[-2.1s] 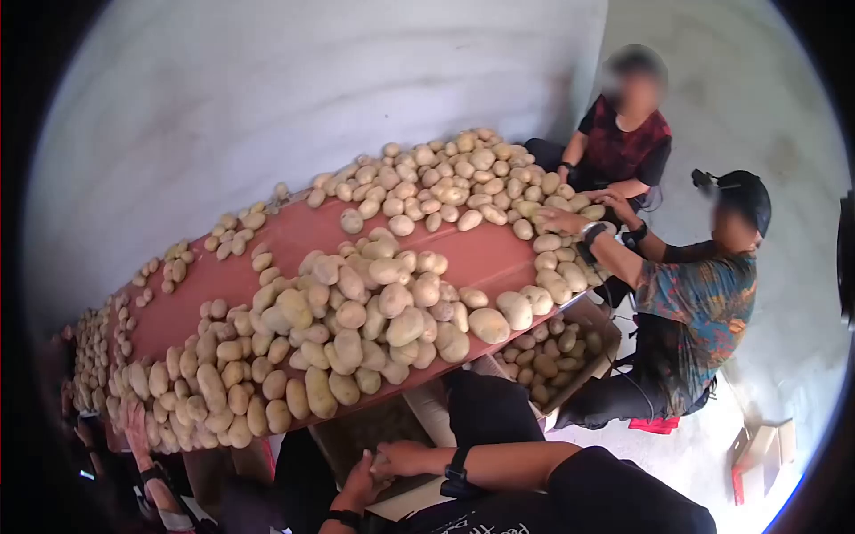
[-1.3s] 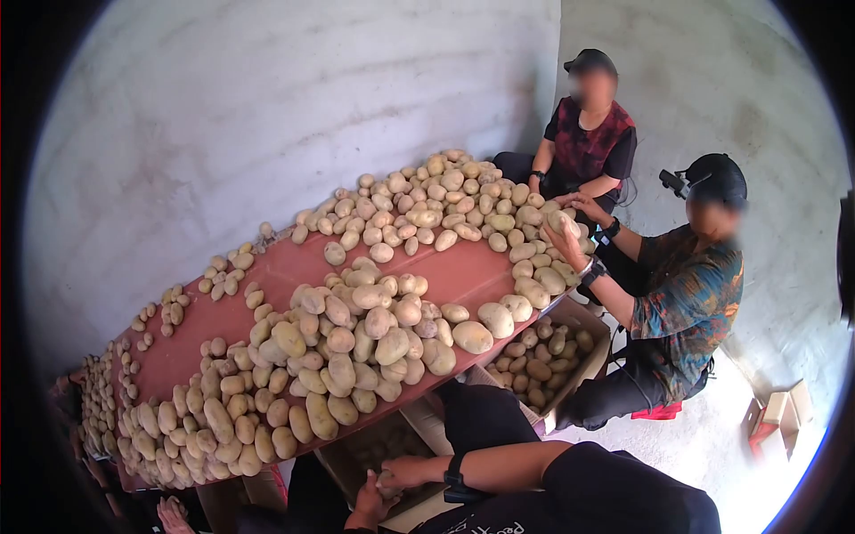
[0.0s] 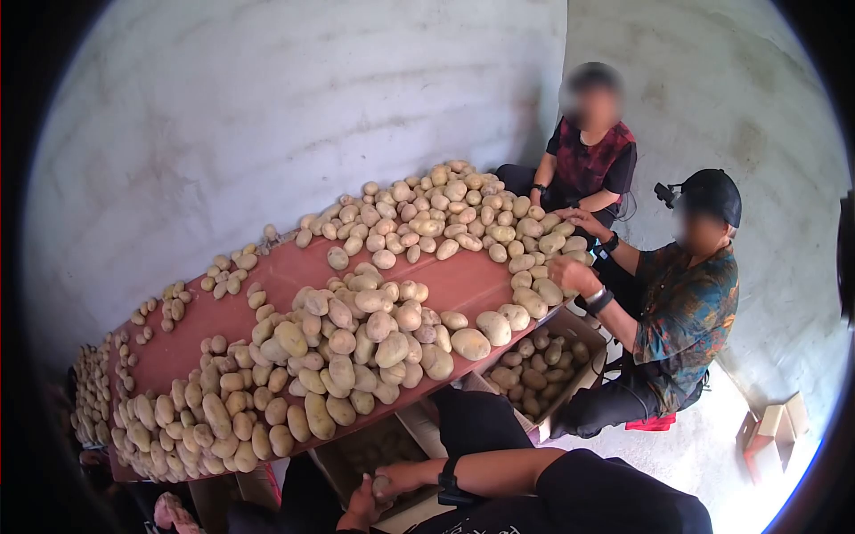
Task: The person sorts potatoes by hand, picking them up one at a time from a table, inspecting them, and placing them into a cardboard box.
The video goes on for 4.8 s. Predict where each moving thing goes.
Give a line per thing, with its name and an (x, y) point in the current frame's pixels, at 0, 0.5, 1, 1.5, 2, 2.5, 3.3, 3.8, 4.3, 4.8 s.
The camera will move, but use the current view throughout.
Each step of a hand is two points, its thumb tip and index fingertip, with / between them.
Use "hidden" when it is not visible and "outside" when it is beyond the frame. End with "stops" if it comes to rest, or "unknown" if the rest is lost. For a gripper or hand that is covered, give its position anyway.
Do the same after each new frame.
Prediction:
yellow oval potato: (291, 339) (291, 339) (291, 339) (291, 339) (291, 339) (291, 338) (350, 484) (386, 465) hidden hidden
left hand: (365, 476)/(387, 480) (353, 475)/(359, 479) (370, 483)/(361, 479) (331, 440)/(337, 442) (266, 344)/(222, 328) (303, 360)/(273, 317) (333, 482)/(345, 477) (313, 470)/(313, 464) (300, 399)/(289, 382) (304, 366)/(304, 354)
right hand: (380, 498)/(382, 482) (404, 495)/(407, 483) (410, 496)/(412, 487) (408, 501)/(408, 491) (405, 501)/(404, 492) (406, 503)/(403, 493) (374, 486)/(377, 485) (376, 474)/(371, 461) (404, 507)/(406, 500) (401, 504)/(399, 497)

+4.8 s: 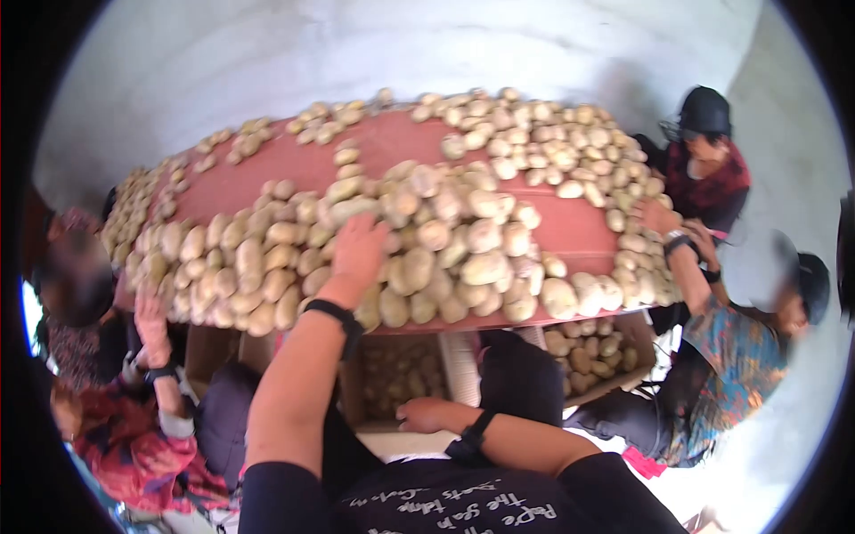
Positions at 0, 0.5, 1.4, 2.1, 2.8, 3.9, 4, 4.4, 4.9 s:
small pale pinkish potato: (354, 270) (351, 277) (326, 278) hidden hidden hidden hidden hidden hidden
large pale oblong potato: (354, 211) (354, 211) (354, 211) (356, 211) (336, 316) (407, 358) (408, 358) (403, 373) (397, 371)
tan oblong potato: (377, 242) (377, 242) (377, 242) (377, 242) (377, 242) (405, 315) (405, 319) (383, 353) (358, 369)
left hand: (377, 244)/(383, 231) (341, 275)/(345, 268) (332, 280)/(326, 256) (355, 227)/(356, 199) (328, 315)/(332, 301) (406, 328)/(390, 309) (405, 326)/(389, 306) (385, 371)/(382, 330) (344, 358)/(366, 356)
right hand: (402, 431)/(403, 421) (391, 416)/(388, 409) (385, 419)/(387, 416) (386, 418)/(386, 410) (386, 364)/(375, 377) (424, 325)/(402, 326) (425, 326)/(404, 327) (403, 348)/(392, 337) (405, 347)/(389, 342)

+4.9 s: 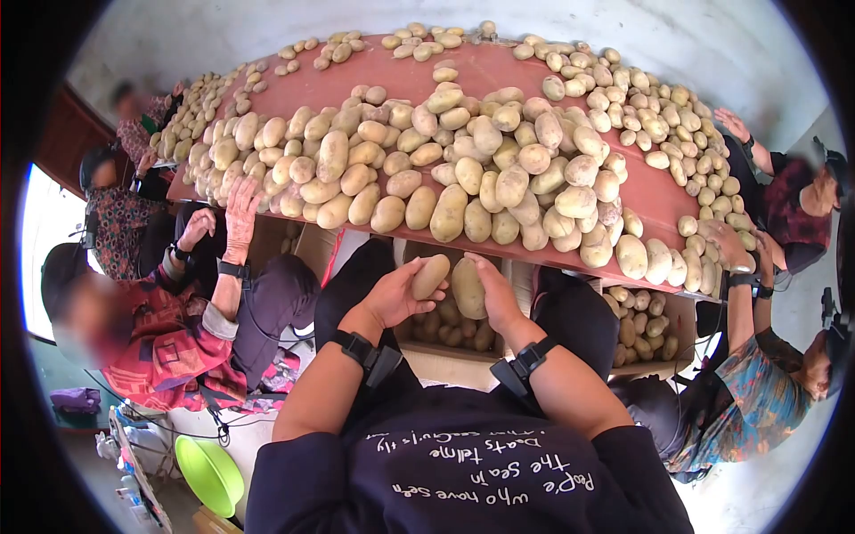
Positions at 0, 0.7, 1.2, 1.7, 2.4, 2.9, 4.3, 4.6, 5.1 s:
large pale oblong potato: (468, 287) (456, 289) (444, 291) hidden hidden hidden hidden hidden hidden
slim yellow potato: (470, 175) (470, 175) (470, 175) (470, 175) (468, 173) (442, 218) hidden hidden hidden
beige oval potato: (510, 186) (510, 186) (510, 186) (510, 186) (510, 186) (510, 186) (513, 184) (498, 189) (461, 206)
left hand: (418, 262)/(440, 265) (455, 292)/(455, 261) (433, 290)/(434, 275) (445, 206)/(440, 189) (476, 169)/(454, 162) (426, 227)/(435, 197) (516, 212)/(510, 162) (506, 214)/(493, 167) (476, 233)/(461, 189)
right hand: (482, 264)/(465, 257) (485, 260)/(454, 256) (446, 310)/(446, 286) (451, 347)/(448, 336) (449, 339)/(448, 328) (449, 293)/(437, 293) (452, 300)/(448, 296) (521, 244)/(486, 251) (524, 239)/(484, 245)

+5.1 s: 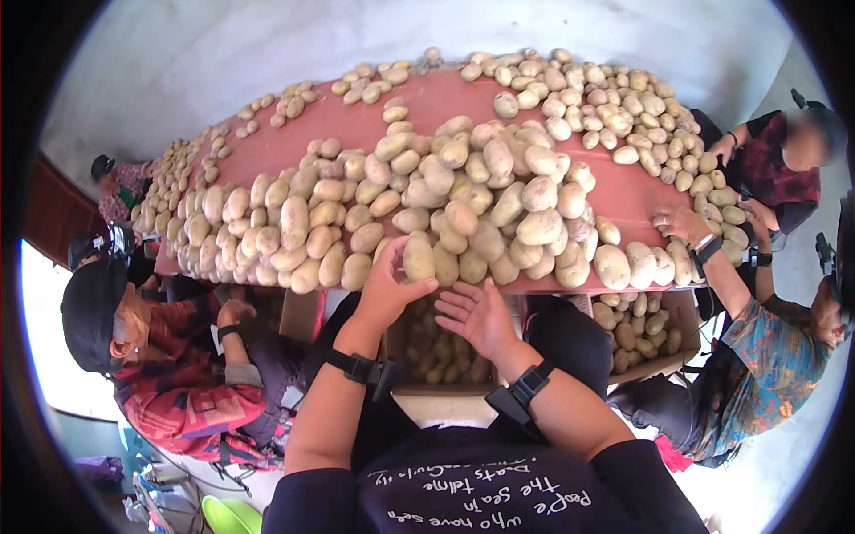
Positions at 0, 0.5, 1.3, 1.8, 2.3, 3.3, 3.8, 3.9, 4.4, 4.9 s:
beige oval potato: (418, 258) (439, 326) hidden hidden hidden hidden hidden hidden hidden hidden
orange-tan oval potato: (461, 216) (461, 216) (460, 212) (413, 254) (395, 347) (388, 350) hidden hidden hidden hidden
left hand: (436, 284)/(416, 239) (427, 333)/(424, 296) (477, 233)/(452, 194) (419, 274)/(428, 221) (399, 347)/(402, 296) (394, 332)/(405, 334) (426, 282)/(420, 258) (444, 255)/(430, 216) (451, 243)/(444, 209) (456, 233)/(442, 211)
right hand: (490, 276)/(453, 287) (436, 322)/(432, 306) (426, 359)/(426, 354) (430, 339)/(421, 338) (431, 304)/(403, 313) (429, 327)/(425, 323) (430, 356)/(428, 353) stops

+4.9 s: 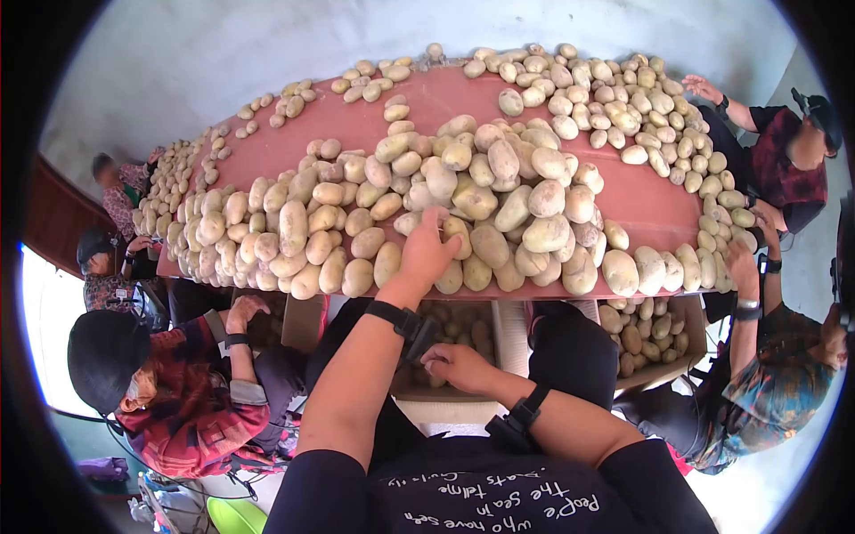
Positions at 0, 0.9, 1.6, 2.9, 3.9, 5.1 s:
yellow oblong potato: (456, 236) (430, 318) (420, 349) hidden hidden hidden
large dusty beige potato: (490, 246) (490, 246) (490, 246) (438, 271) hidden hidden
small orange-tan potato: (386, 206) (386, 206) (386, 206) (386, 206) (385, 204) (438, 361)
left hand: (460, 239)/(445, 216) (420, 336)/(418, 307) (415, 354)/(414, 336) (408, 252)/(453, 252) (378, 215)/(370, 201) (419, 365)/(422, 347)
right hand: (428, 365)/(425, 362) (460, 309)/(428, 306) (442, 351)/(437, 332) (435, 362)/(433, 355) (435, 374)/(436, 364) (430, 347)/(424, 352)

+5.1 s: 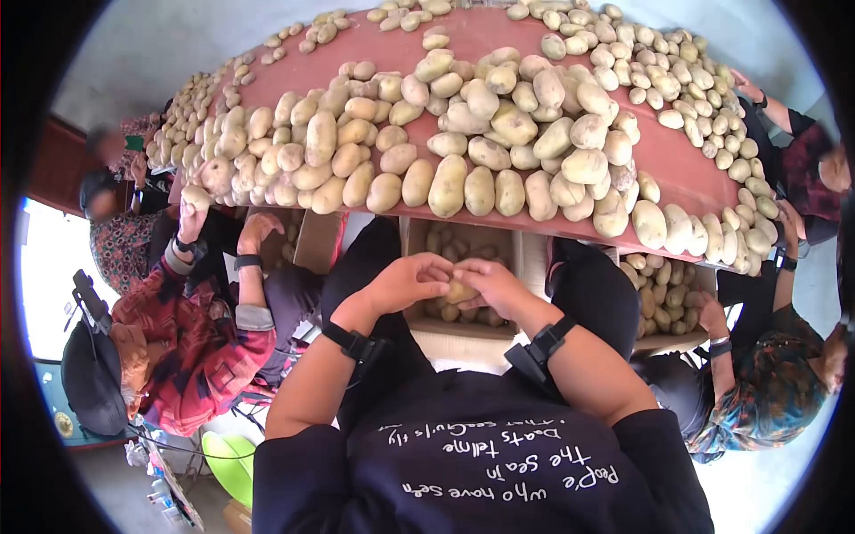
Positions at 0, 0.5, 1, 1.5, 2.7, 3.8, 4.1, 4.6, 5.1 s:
pale yellow oval potato: (414, 91) (414, 91) (415, 70) (402, 88) (463, 285) hidden hidden hidden hidden
brownish oval potato: hidden hidden hidden (431, 110) (421, 125) (448, 244) (441, 245) (449, 247) (459, 254)
left hand: (444, 286)/(447, 269) (422, 131)/(412, 112) (438, 81)/(432, 53) (390, 77)/(407, 80) (422, 136)/(416, 111) (443, 269)/(429, 215) (434, 262)/(421, 227) (437, 262)/(432, 225) (440, 261)/(443, 231)
right hand: (457, 269)/(448, 275) (451, 307)/(451, 302) (448, 304)/(449, 298) (447, 293)/(446, 291) (460, 282)/(458, 271) (468, 249)/(449, 231) (456, 257)/(439, 230) (454, 261)/(450, 234) (454, 276)/(451, 236)

